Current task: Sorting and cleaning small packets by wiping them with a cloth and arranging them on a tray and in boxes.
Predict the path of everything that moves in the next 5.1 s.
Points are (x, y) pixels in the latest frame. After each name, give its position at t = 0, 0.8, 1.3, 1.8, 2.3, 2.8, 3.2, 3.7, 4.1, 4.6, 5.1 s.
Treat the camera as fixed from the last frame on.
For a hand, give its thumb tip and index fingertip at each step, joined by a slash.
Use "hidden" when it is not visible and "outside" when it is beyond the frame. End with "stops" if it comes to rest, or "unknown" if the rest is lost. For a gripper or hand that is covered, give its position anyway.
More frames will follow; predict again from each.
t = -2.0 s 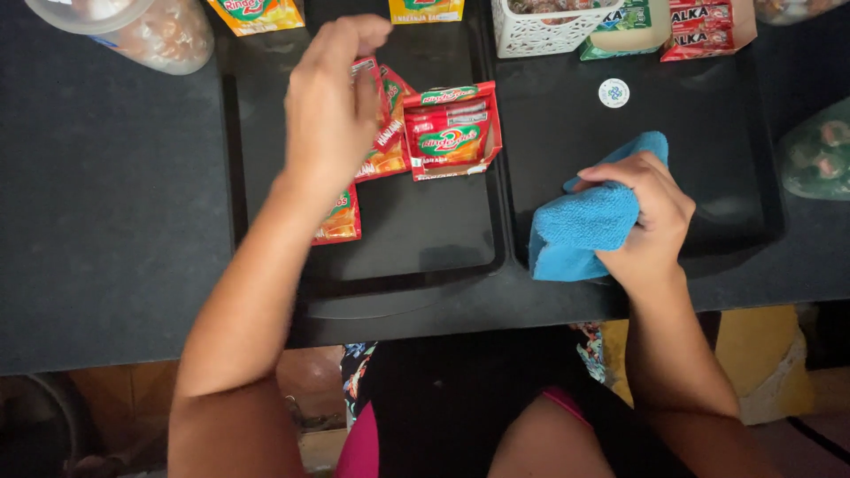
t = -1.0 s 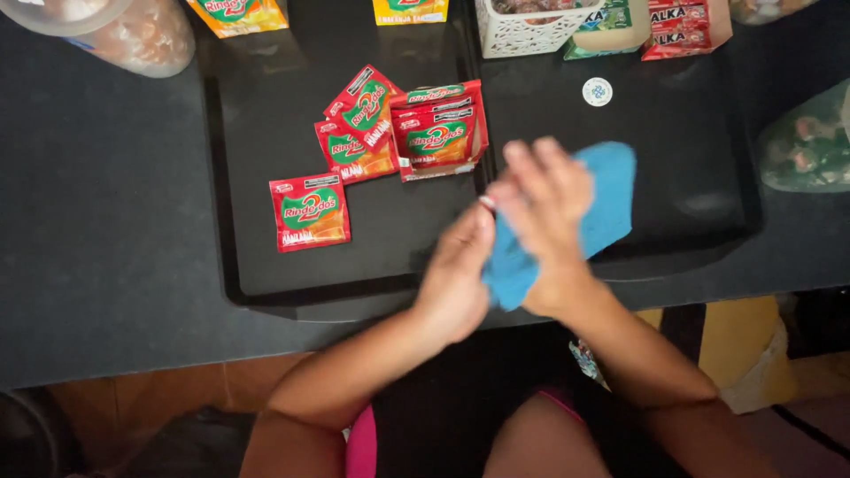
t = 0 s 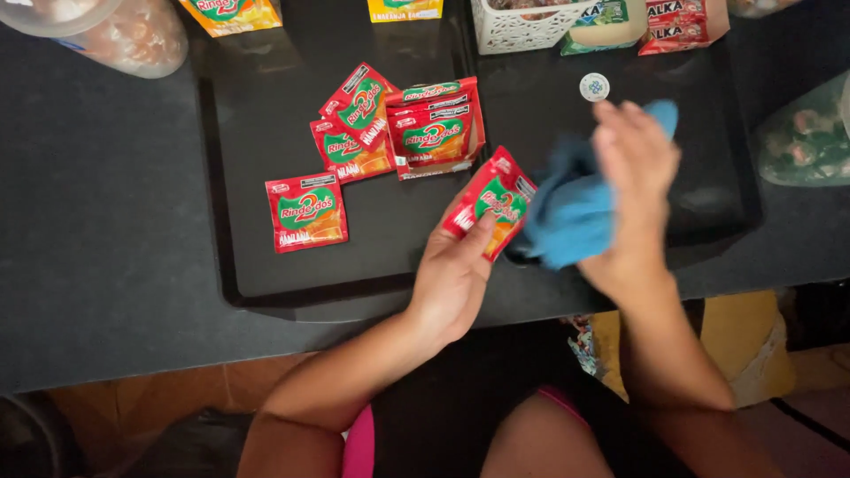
blue cloth: (584, 199) (566, 219) (577, 204) (564, 204) (560, 203) (564, 194) (552, 218) (550, 199) (550, 162) (564, 219) (531, 216)
red packet: (491, 204) (513, 212) (454, 112) (443, 108) (431, 142) hidden hidden hidden hidden hidden hidden
red packet: (360, 102) (360, 102) (360, 102) (360, 102) (360, 102) (363, 76) (451, 193) (527, 226) (514, 245) (493, 218) (503, 220)
left hand: (495, 214)/(496, 173) (497, 233)/(498, 197) (444, 119)/(432, 126) (438, 101)/(418, 94) (359, 103)/(378, 53) (331, 109)/(366, 86) (442, 211)/(445, 180) (503, 242)/(519, 208) (480, 250)/(446, 175) (468, 234)/(450, 195) (484, 236)/(531, 203)
right hand: (564, 194)/(583, 133) (530, 229)/(549, 214) (552, 195)/(557, 191) (528, 206)/(540, 193) (533, 209)/(539, 186) (542, 221)/(581, 136) (558, 206)/(576, 158) (512, 220)/(526, 201) (569, 257)/(539, 247) (573, 205)/(595, 140) (484, 224)/(500, 166)

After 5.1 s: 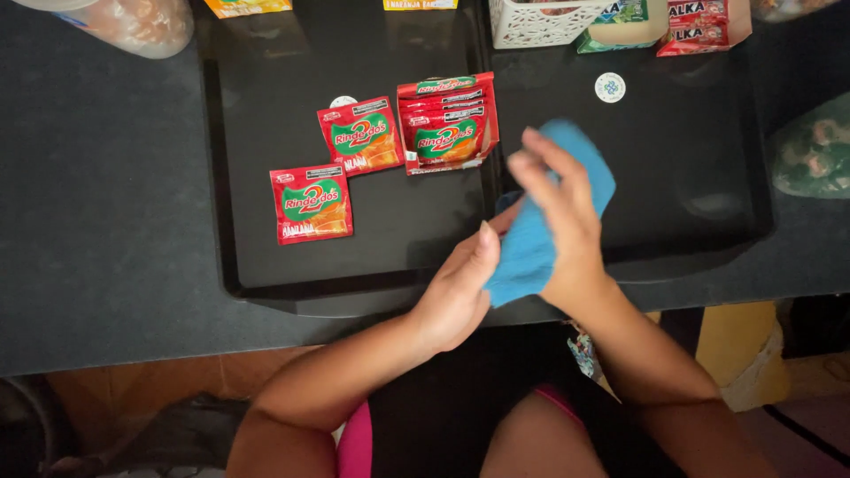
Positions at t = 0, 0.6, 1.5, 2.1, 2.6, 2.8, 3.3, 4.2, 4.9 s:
blue cloth: (545, 215) (575, 223) (573, 203) (571, 203) (561, 210) (563, 209) (548, 214) (591, 171) (571, 214)
red packet: (518, 219) (528, 221) (460, 93) (452, 126) (444, 138) hidden hidden hidden hidden
red packet: (360, 137) (360, 137) (360, 137) (360, 137) (366, 135) (387, 143) (483, 185) (553, 240) (548, 230)
left hand: (497, 234)/(544, 201) (496, 235)/(519, 213) (453, 78)/(441, 82) (452, 92)/(454, 67) (378, 178)/(389, 104) (342, 133)/(373, 67) (464, 185)/(485, 126) (495, 214)/(531, 203) (556, 244)/(573, 198)
right hand: (496, 221)/(516, 162) (542, 232)/(556, 214) (552, 195)/(567, 189) (545, 198)/(562, 190) (531, 211)/(553, 177) (536, 215)/(561, 176) (548, 199)/(553, 184) (589, 266)/(578, 249) (523, 221)/(552, 161)

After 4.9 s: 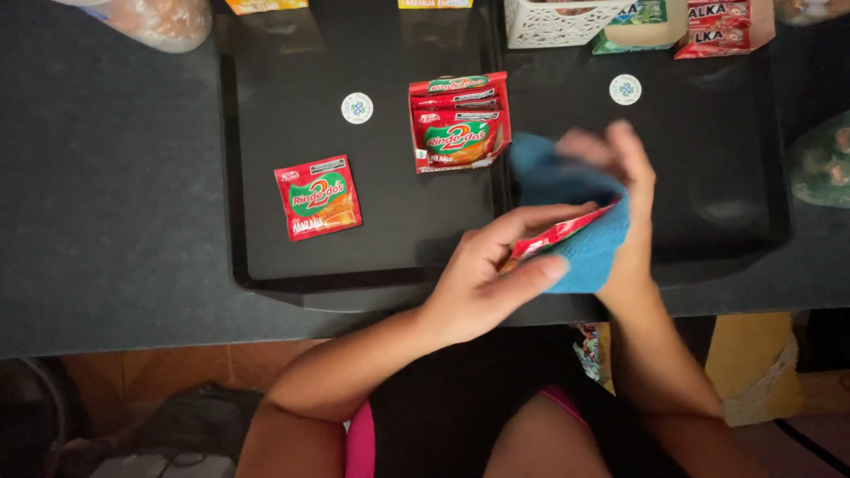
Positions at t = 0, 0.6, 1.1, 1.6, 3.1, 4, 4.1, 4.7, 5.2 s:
blue cloth: (582, 219) (602, 200) (608, 195) (602, 197) (566, 217) (555, 211) (553, 211) (655, 150) (638, 135)
red packet: (558, 235) (548, 212) (476, 90) (462, 92) (461, 138) stops
red packet: (317, 198) (317, 198) (317, 198) (317, 198) (522, 243) (488, 228) (489, 226) (492, 206) (539, 117)
left hand: (565, 249)/(584, 203) (524, 220)/(546, 192) (464, 77)/(448, 75) (434, 97)/(441, 76) (534, 263)/(548, 196) (493, 218)/(509, 187) (487, 219)/(520, 186) (480, 216)/(483, 159) (455, 183)/(447, 38)
right hand: (532, 225)/(564, 165) (562, 211)/(569, 206) (589, 188)/(611, 172) (577, 190)/(600, 170) (541, 224)/(563, 184) (492, 236)/(497, 186) (492, 228)/(507, 167) (570, 222)/(549, 135) (566, 120)/(570, 119)

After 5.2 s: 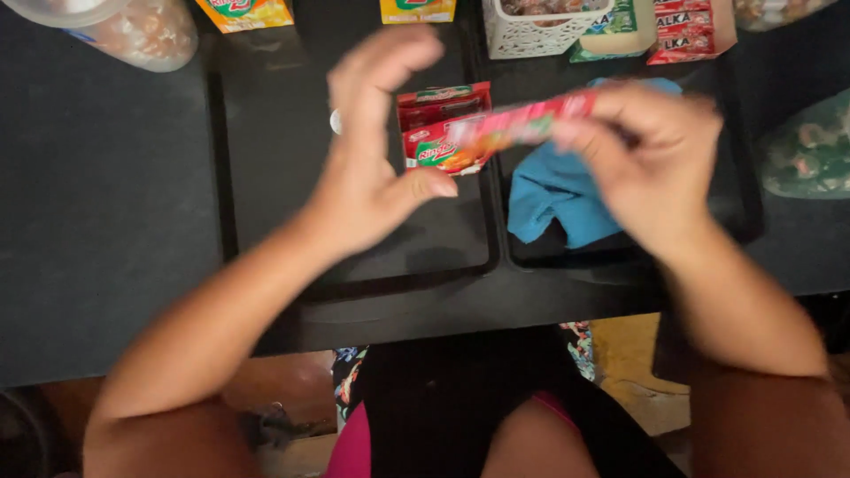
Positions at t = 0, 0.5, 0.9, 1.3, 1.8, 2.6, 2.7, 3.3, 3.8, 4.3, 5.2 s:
red display box: (445, 127) (439, 128) (439, 128) (438, 130) (435, 130) (431, 124) (433, 125) (426, 116) (419, 113) (425, 112) (331, 25)
red packet: (521, 125) (443, 144) (429, 145) hidden hidden hidden hidden hidden hidden hidden hidden
left hand: (444, 190)/(429, 53) (428, 172)/(382, 59) (438, 172)/(393, 63) (437, 169)/(389, 61) (443, 173)/(392, 64) (439, 173)/(382, 61) (436, 171)/(385, 63) (441, 175)/(374, 58) (434, 162)/(375, 56) (417, 176)/(381, 52) (321, 82)/(267, 20)
right hand: (546, 127)/(549, 126) (489, 116)/(466, 119) (456, 134)/(454, 141) (457, 114)/(450, 119) (454, 133)/(464, 117) (451, 119)/(469, 108) (451, 122)/(466, 112) (447, 99)/(450, 101) (451, 84)/(459, 99) (466, 132)/(478, 48) (466, 185)/(462, 105)

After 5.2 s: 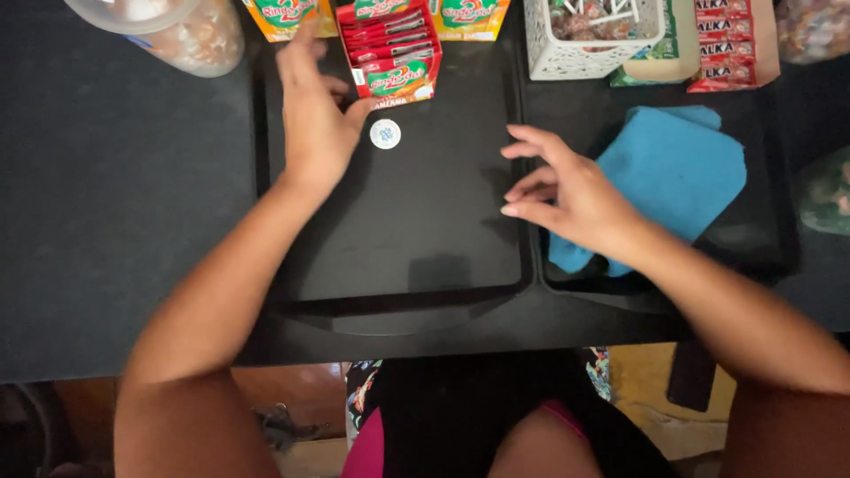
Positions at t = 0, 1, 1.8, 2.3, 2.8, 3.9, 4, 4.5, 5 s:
red display box: (390, 50) outside stops
yellow-orange display box: (290, 16) (262, 4) (301, 64) (326, 103) (414, 153) (576, 204) (568, 203) (544, 198) (546, 205)
yellow packet: hidden hidden hidden hidden hidden (467, 145) (452, 150) (501, 46) (501, 46)
yellow packet: hidden hidden hidden hidden hidden hidden hidden (536, 190) (495, 143)
left hand: (369, 101)/(325, 42) (344, 20)/(345, 13) unknown
right hand: (509, 211)/(511, 132) (524, 208)/(516, 180) (523, 218)/(511, 196) (516, 229)/(503, 192) (522, 239)/(517, 160) (601, 235)/(607, 188) (597, 233)/(606, 185) (564, 227)/(573, 174) (562, 228)/(579, 180)

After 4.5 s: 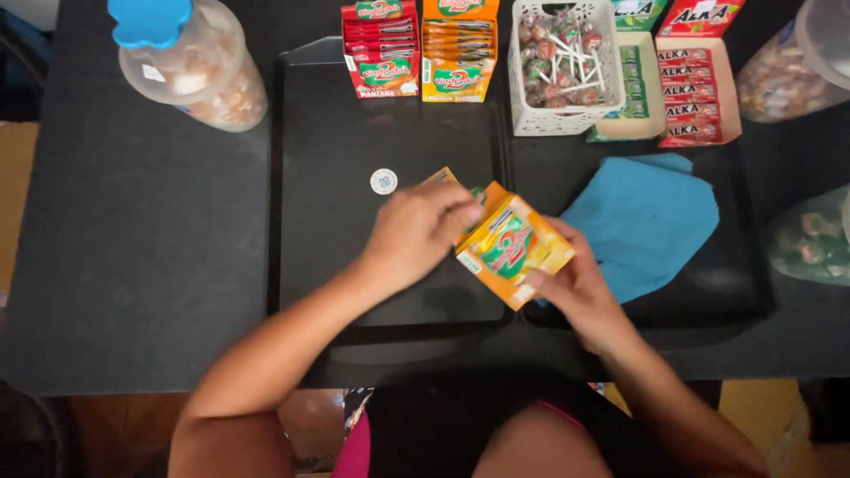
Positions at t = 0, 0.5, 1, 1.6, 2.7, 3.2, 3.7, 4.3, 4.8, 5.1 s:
yellow-orange display box: (513, 247) (516, 256) (517, 247) (517, 260) (523, 255) (510, 249) (531, 251) (507, 255) (528, 253) (507, 257)
yellow packet: (507, 239) (474, 197) (458, 207) (440, 220) hidden hidden hidden hidden hidden hidden
yellow packet: hidden hidden (503, 234) (433, 171) (415, 159) stops
yellow packet: hidden hidden hidden (491, 237) hidden (390, 212) stops
yellow packet: hidden hidden hidden hidden (518, 249) (508, 247) (471, 185) (453, 185) hidden hidden
yellow packet: hidden hidden hidden hidden hidden hidden (527, 245) (506, 246) (454, 193) (478, 184)
yellow packet: hidden hidden hidden hidden hidden hidden hidden hidden (526, 250) (503, 249)
left hand: (476, 210)/(471, 210) (457, 190)/(452, 193) (486, 216)/(467, 218) (413, 163)/(415, 149) (478, 211)/(457, 198) (488, 259)/(472, 212) (444, 187)/(450, 153) (488, 245)/(467, 211) (447, 186)/(441, 142) (497, 259)/(480, 172)
right hand: (536, 271)/(547, 223) (535, 272)/(553, 229) (532, 278)/(556, 226) (543, 274)/(559, 231) (549, 269)/(566, 230) (527, 287)/(560, 229) (558, 266)/(572, 226) (532, 290)/(555, 234) (561, 272)/(572, 228) (533, 291)/(552, 235)

